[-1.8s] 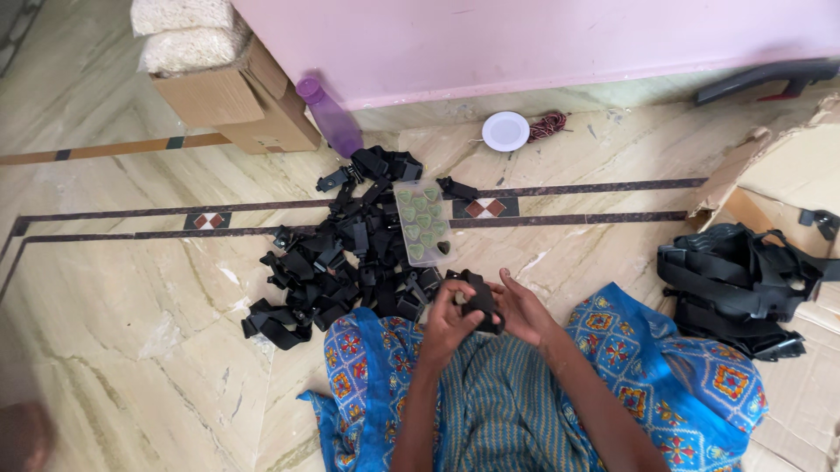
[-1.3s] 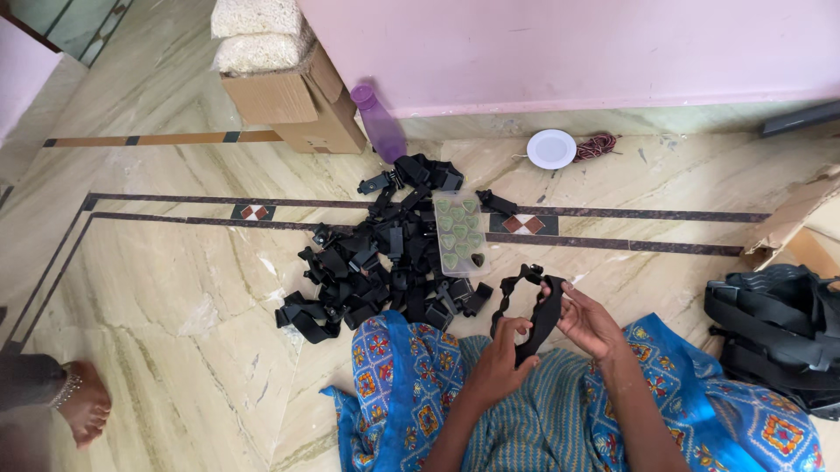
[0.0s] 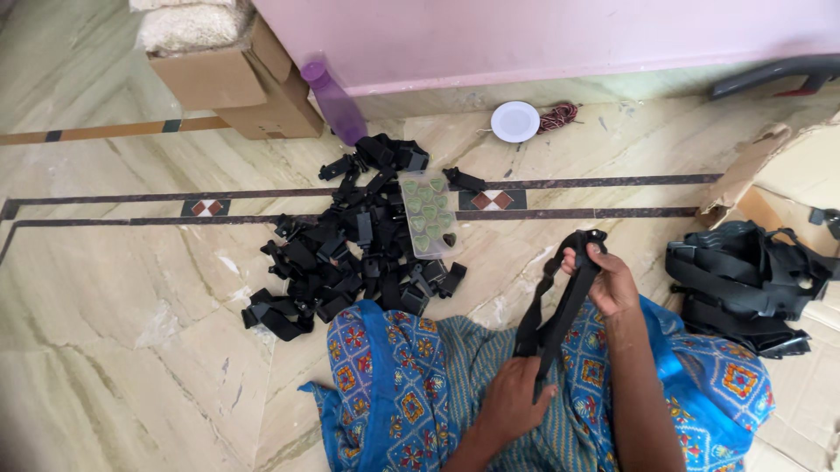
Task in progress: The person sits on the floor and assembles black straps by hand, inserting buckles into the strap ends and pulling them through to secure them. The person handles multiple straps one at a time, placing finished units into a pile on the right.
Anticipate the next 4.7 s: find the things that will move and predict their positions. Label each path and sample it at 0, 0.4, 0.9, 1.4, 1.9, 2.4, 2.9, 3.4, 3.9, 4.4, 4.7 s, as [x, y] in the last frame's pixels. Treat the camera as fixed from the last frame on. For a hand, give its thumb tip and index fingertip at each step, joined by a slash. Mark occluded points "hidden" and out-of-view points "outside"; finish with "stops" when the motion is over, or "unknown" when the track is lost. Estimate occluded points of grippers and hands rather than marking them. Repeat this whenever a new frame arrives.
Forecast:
black head strap with mounting plate: [558, 304] [552, 281] [541, 286] [542, 281] [531, 283] [527, 294] [504, 301] [501, 312] [502, 312] [500, 308] [524, 308]
left hand: [554, 387]/[539, 363] [526, 317]/[504, 288] [517, 302]/[505, 292] [492, 306]/[487, 287] [510, 311]/[495, 290] [508, 308]/[505, 299] [512, 320]/[495, 290] [503, 321]/[496, 298] [482, 300]/[483, 309] [459, 294]/[469, 299] [506, 335]/[499, 307]
right hand: [594, 249]/[580, 247] [572, 273]/[556, 274] [575, 262]/[552, 265] [596, 254]/[580, 252] [573, 257]/[551, 244] [545, 266]/[536, 268] [506, 324]/[498, 284] [505, 329]/[499, 292] [507, 327]/[497, 296] [519, 316]/[512, 286] [524, 295]/[525, 274]

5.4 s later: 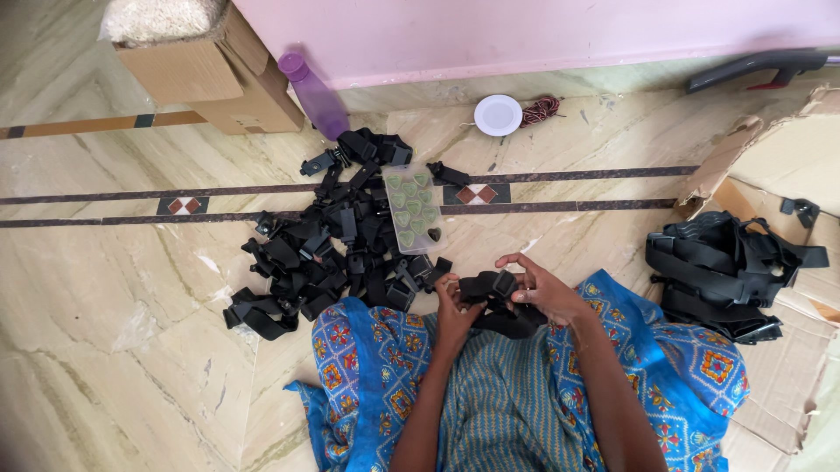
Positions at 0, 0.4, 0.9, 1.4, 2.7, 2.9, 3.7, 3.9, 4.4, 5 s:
black head strap with mounting plate: [496, 298] [491, 296] [491, 292] [489, 294] [507, 269] [508, 273] [747, 193] [800, 202] hidden hidden
left hand: [486, 302]/[458, 277] [471, 294]/[445, 269] [469, 295]/[445, 268] [456, 287]/[446, 273] [497, 315]/[495, 297] [491, 314]/[495, 292] [498, 310]/[497, 288] [498, 311]/[498, 292] [470, 301]/[470, 286] [349, 260]/[319, 252]
right hand: [508, 301]/[498, 266] [503, 295]/[494, 265] [508, 286]/[500, 260] [517, 302]/[510, 266] [540, 265]/[532, 228] [535, 271]/[525, 234] [713, 236]/[781, 219] [723, 249]/[770, 248] [565, 249]/[559, 242] [517, 275]/[514, 263]

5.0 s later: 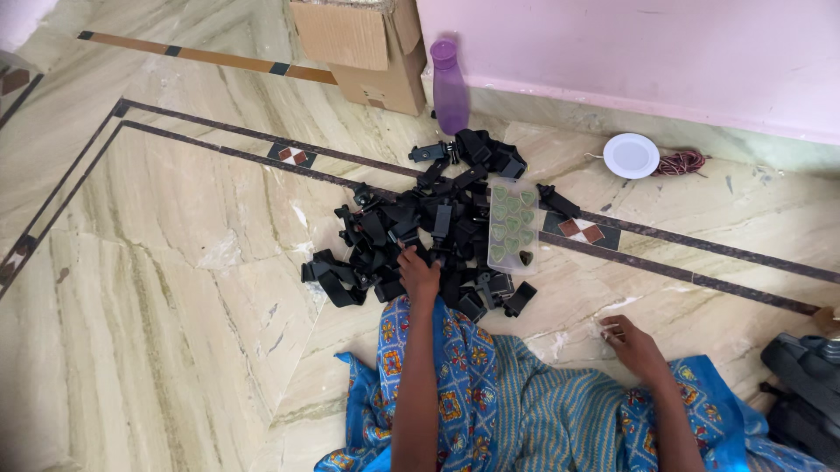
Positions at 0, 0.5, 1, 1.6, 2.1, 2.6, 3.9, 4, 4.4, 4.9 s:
black head strap with phone clamp: hidden hidden [461, 255] [455, 235] [473, 241] [585, 320] [590, 320] [591, 321] [587, 325] [589, 330]
left hand: [437, 263]/[412, 246] [429, 255]/[422, 245] [467, 254]/[464, 234] [451, 236]/[446, 226] [466, 252]/[464, 236] [564, 327]/[559, 295] [582, 343]/[572, 329] [582, 343]/[574, 329] [582, 342]/[575, 342] [582, 345]/[575, 345]
right hand: [606, 335]/[605, 321] [601, 335]/[600, 322] [600, 336]/[601, 325] [596, 332]/[597, 319] [588, 332]/[580, 320] [656, 335]/[618, 305] [605, 323]/[618, 300] [601, 325]/[618, 301] [594, 329]/[603, 308] [602, 328]/[595, 327]

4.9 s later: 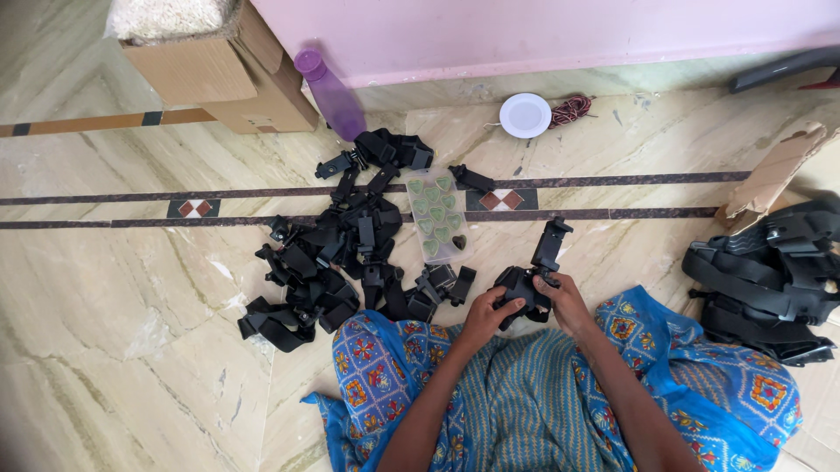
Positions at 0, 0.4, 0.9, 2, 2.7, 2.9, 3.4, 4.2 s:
black head strap with phone clamp: [528, 285] [535, 288] [538, 290] [519, 281] [513, 273] [505, 271] [519, 284] [534, 285]
left hand: [522, 302]/[518, 303] [521, 303]/[516, 299] [520, 302]/[522, 296] [521, 307]/[525, 285] [501, 300]/[490, 264] [484, 289]/[478, 260] [514, 314]/[511, 290] [513, 300]/[511, 288]
right hand: [539, 278]/[534, 279] [569, 264]/[538, 261] [568, 255]/[544, 263] [540, 271]/[528, 265] [545, 269]/[539, 257] [546, 270]/[538, 254] [555, 264]/[544, 285] [539, 273]/[536, 277]

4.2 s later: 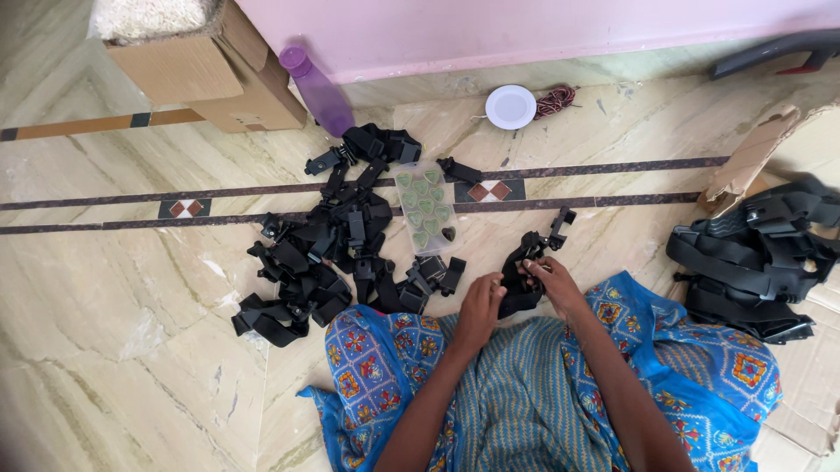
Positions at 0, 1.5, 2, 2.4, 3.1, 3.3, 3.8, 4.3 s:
black head strap with phone clamp: [524, 274] [501, 275] [503, 272] [502, 269] [500, 272] [500, 273] [491, 276] [488, 282]
left hand: [502, 288]/[501, 277] [480, 275]/[464, 266] [479, 286]/[469, 267] [482, 276]/[473, 273] [484, 283]/[468, 266] [495, 287]/[481, 272] [494, 290]/[482, 287] [487, 285]/[482, 286]
right hand: [529, 262]/[526, 266] [518, 280]/[528, 269] [548, 254]/[536, 244] [547, 256]/[533, 234] [530, 266]/[529, 240] [520, 275]/[512, 253] [503, 292]/[492, 267] [502, 282]/[509, 279]

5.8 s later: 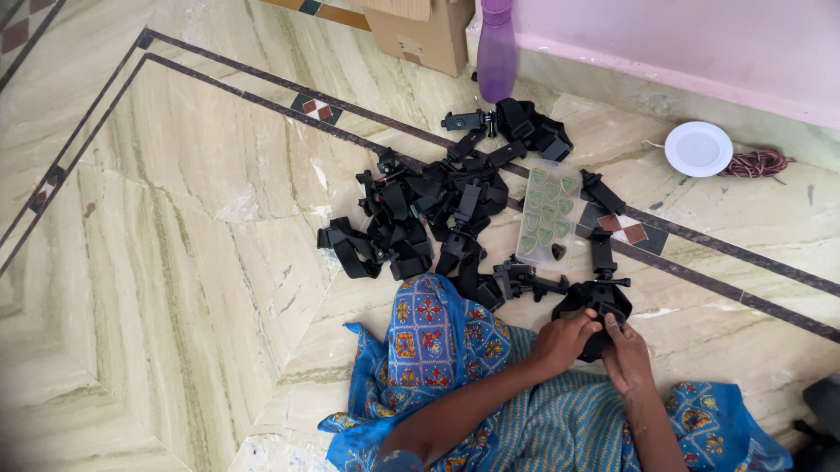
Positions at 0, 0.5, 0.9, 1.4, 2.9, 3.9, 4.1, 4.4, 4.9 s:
black head strap with phone clamp: [593, 312] [606, 322] [637, 343] [638, 337] [661, 356] [676, 361] [679, 362] [684, 363] [632, 332]
left hand: [598, 326]/[593, 321] [593, 329]/[612, 299] [639, 375]/[668, 341] [643, 369]/[649, 328] [638, 372]/[641, 338] [630, 367]/[642, 336] [628, 365]/[641, 334] [627, 366]/[639, 333] [607, 301]/[626, 306]
right hand: [610, 318]/[600, 312] [610, 342]/[621, 330] [651, 355]/[671, 336] [660, 335]/[668, 324] [710, 344]/[738, 349] [744, 355]/[766, 359] [750, 355]/[771, 359] [754, 357]/[776, 368] [692, 328]/[696, 311]

